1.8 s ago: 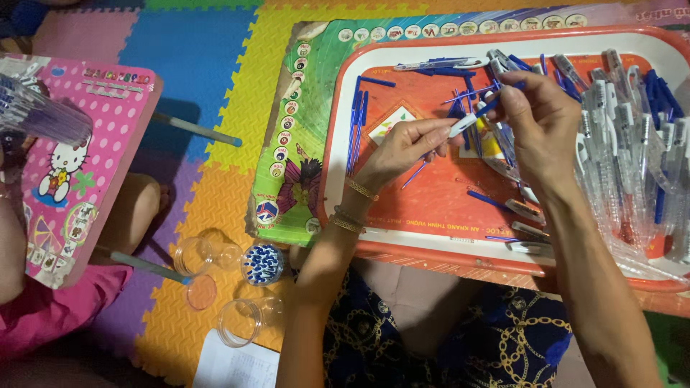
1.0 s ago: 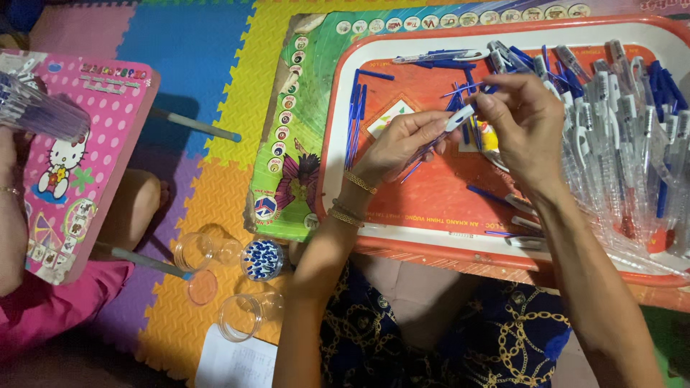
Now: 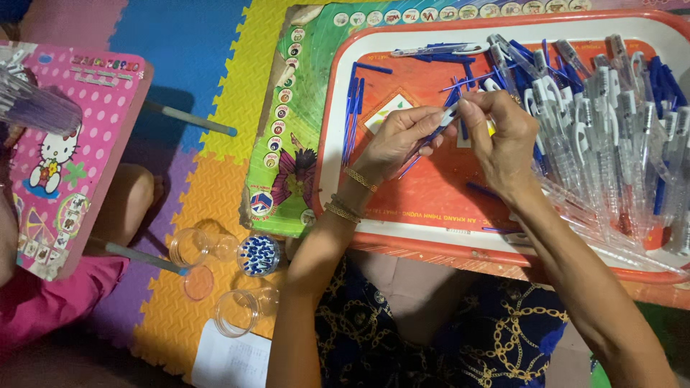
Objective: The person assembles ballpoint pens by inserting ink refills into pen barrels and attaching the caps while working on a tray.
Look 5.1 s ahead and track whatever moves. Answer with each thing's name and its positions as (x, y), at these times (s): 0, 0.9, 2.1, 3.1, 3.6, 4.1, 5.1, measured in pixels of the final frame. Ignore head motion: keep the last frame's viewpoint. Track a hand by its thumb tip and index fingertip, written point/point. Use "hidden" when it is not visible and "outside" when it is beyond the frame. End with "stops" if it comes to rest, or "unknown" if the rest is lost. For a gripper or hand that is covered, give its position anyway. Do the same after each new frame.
short blue pen plunger: (464, 101) (480, 100) stops
left hand: (441, 115)/(456, 112) (443, 120)/(460, 109) (447, 123)/(471, 102) (453, 127)/(472, 101) (443, 123)/(466, 103) (446, 129)/(466, 105) (444, 123)/(468, 110)
right hand: (465, 100)/(467, 103) (496, 82)/(489, 87) (500, 79)/(498, 86) (500, 81)/(499, 87) (495, 82)/(499, 81) (495, 83)/(501, 89) (497, 81)/(506, 81)

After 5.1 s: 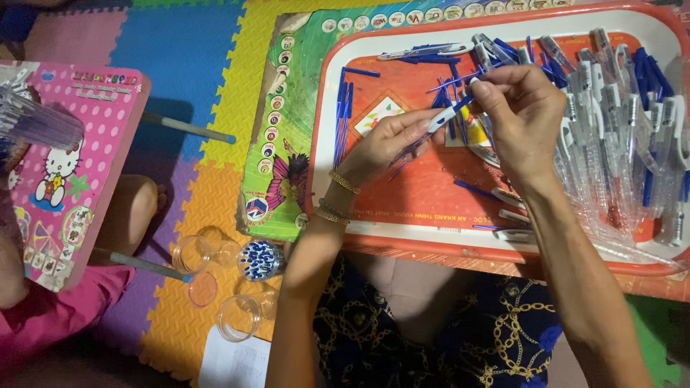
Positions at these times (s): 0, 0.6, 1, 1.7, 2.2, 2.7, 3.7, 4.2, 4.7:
clear pen barrel with white clip: (425, 135) (415, 138) (411, 136) (196, 252) (220, 282) hidden hidden hidden hidden
short blue pen plunger: (464, 102) (440, 107) hidden hidden hidden hidden hidden hidden hidden
blue ink refill: hidden hidden hidden (379, 177) (379, 177) (379, 177) (379, 177) (429, 149) (403, 138)
clear pen barrel with white clip: hidden hidden hidden hidden hidden hidden hidden (461, 162) (488, 134)
left hand: (426, 124)/(450, 110) (421, 120)/(439, 110) (417, 118)/(429, 104) (209, 244)/(182, 238) (221, 278)/(213, 269) (252, 257)/(233, 248) (357, 165)/(357, 178) (415, 152)/(419, 152) (408, 131)/(422, 121)
right hand: (475, 81)/(484, 81) (446, 105)/(448, 120) (474, 89)/(473, 68) (431, 107)/(428, 112) (461, 99)/(458, 101) (503, 74)/(493, 85) (498, 162)/(488, 136) (459, 166)/(458, 155) (466, 143)/(465, 128)

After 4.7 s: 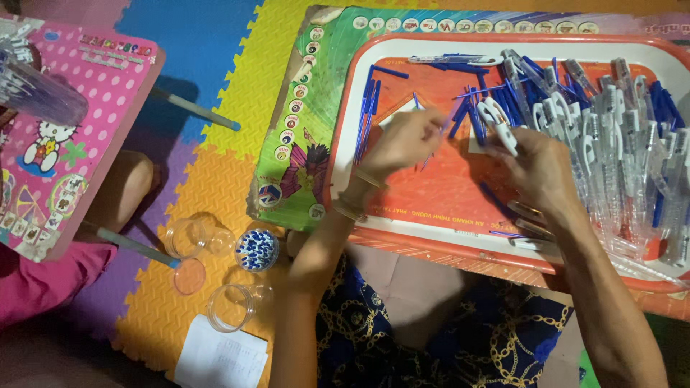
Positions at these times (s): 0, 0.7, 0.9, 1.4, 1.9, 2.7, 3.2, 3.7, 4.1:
blue ink refill: (437, 138) (460, 90) (462, 94) (436, 87) (440, 86) hidden hidden hidden hidden
clear pen barrel with white clip: (511, 145) (516, 148) (518, 145) (496, 113) (476, 128) (444, 93) (443, 96) (450, 107) (454, 112)
short blue pen plunger: hidden hidden hidden hidden hidden hidden (474, 115) (488, 109) (496, 101)
left hand: (433, 134)/(448, 126) (463, 98)/(462, 88) (467, 102)/(466, 89) (435, 92)/(432, 85) (443, 93)/(443, 81) (452, 98)/(455, 71) (443, 98)/(457, 92) (462, 119)/(472, 109) (453, 107)/(473, 110)
right hand: (489, 152)/(489, 138) (483, 147)/(485, 140) (481, 141)/(488, 130) (504, 121)/(495, 111) (479, 135)/(473, 122) (477, 119)/(477, 126) (485, 134)/(486, 135) (493, 111)/(494, 100) (520, 89)/(519, 95)

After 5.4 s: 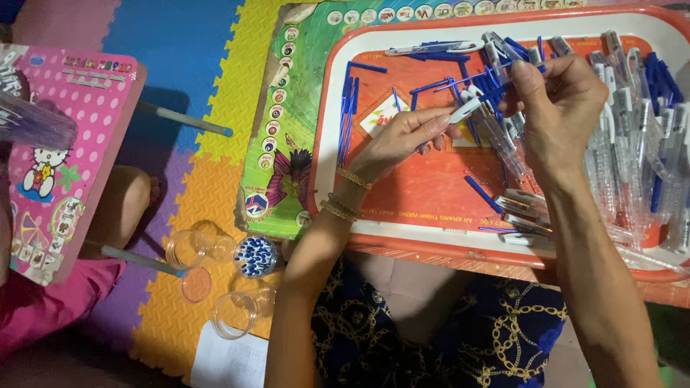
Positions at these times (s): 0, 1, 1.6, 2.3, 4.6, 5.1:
clear pen barrel with white clip: (450, 122) (452, 126) (453, 127) (461, 87) (225, 262) (219, 260)
left hand: (446, 122)/(463, 108) (448, 126)/(469, 119) (450, 128)/(466, 114) (457, 94)/(474, 71) (219, 254)/(216, 249) (217, 253)/(207, 245)
right hand: (519, 62)/(529, 81) (503, 75)/(512, 75) (505, 77)/(512, 74) (485, 40)/(511, 31) (487, 65)/(472, 72) unknown

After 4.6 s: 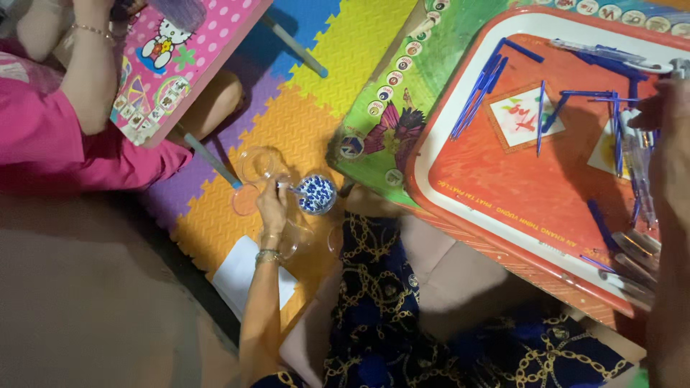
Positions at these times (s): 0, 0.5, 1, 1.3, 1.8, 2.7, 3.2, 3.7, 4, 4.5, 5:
clear pen barrel with white clip: (289, 188) (287, 184) (308, 186) (300, 197) (293, 193) (297, 199) (293, 195) (294, 185) hidden hidden hidden
clear jar filled with pens: (316, 194) (316, 194) (316, 194) (316, 194) (316, 194) (316, 194) (316, 194) (309, 188) (331, 196) (336, 201) (350, 205)
blue ink refill: (540, 119) (540, 119) (540, 119) (540, 119) (536, 115) (540, 111) (531, 117) (530, 111) (545, 112) (566, 106) outside
left hand: (287, 178)/(285, 173) (287, 176)/(281, 165) (311, 188)/(310, 178) (308, 193)/(298, 182) (306, 193)/(295, 187) (308, 195)/(295, 200) (304, 193)/(299, 187) (306, 180)/(309, 187) (348, 202)/(314, 176) (324, 187)/(318, 172) (346, 149)/(337, 131)

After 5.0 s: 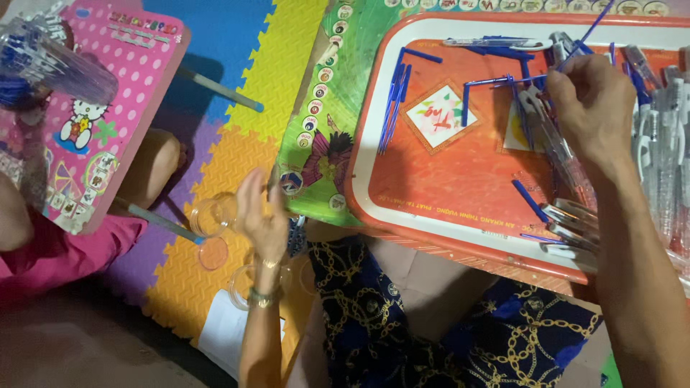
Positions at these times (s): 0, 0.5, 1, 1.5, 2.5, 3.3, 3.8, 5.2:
blue ink refill: (580, 41) (627, 28) (563, 50) (503, 71) (519, 77) (521, 78) (529, 73) (536, 72)
left hand: (279, 186)/(266, 172) (540, 108)/(524, 95) (530, 75)/(529, 56) (504, 60)/(508, 48) (529, 69)/(527, 67) (529, 69)/(528, 69) (541, 73)/(538, 72) (550, 74)/(547, 73)
right hand: (555, 74)/(557, 80) (598, 56)/(600, 55) (560, 81)/(554, 73) (525, 179)/(524, 177) (542, 174)/(536, 170) (539, 152)/(538, 151) (542, 136)/(541, 134) (547, 135)/(549, 131)

